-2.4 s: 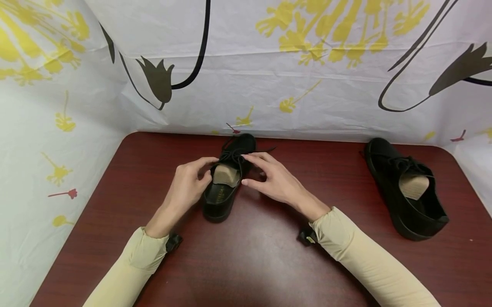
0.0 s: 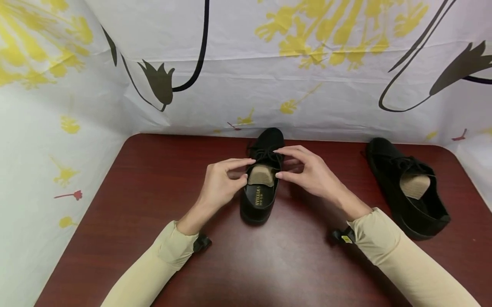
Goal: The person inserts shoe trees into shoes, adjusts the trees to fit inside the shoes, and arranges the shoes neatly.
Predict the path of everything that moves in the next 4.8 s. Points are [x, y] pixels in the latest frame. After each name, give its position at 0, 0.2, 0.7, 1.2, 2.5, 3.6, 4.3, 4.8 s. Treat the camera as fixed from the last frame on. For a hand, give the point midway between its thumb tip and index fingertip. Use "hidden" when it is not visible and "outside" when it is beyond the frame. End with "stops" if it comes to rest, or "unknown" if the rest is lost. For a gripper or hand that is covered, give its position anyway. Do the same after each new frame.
black lace-up shoe with tan insert: [262, 175] [266, 176] [280, 177] [293, 178] [321, 177] [339, 177] [345, 179] [349, 182]
left hand: [254, 168] [258, 169] [271, 171] [285, 171] [314, 170] [332, 170] [339, 173] [342, 176]
right hand: [280, 163] [285, 165] [298, 165] [313, 166] [341, 164] [360, 162] [366, 163] [368, 166]

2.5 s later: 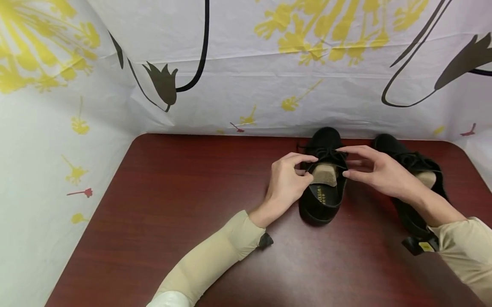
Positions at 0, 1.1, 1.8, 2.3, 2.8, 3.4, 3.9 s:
black lace-up shoe with tan insert: [324, 174] [342, 174] [349, 176] [352, 179] [353, 179] [356, 180] [364, 183]
left hand: [316, 167] [334, 167] [342, 170] [345, 173] [346, 173] [350, 173] [357, 177]
right hand: [344, 161] [364, 159] [369, 160] [371, 163] [377, 160] [391, 148] [399, 145]

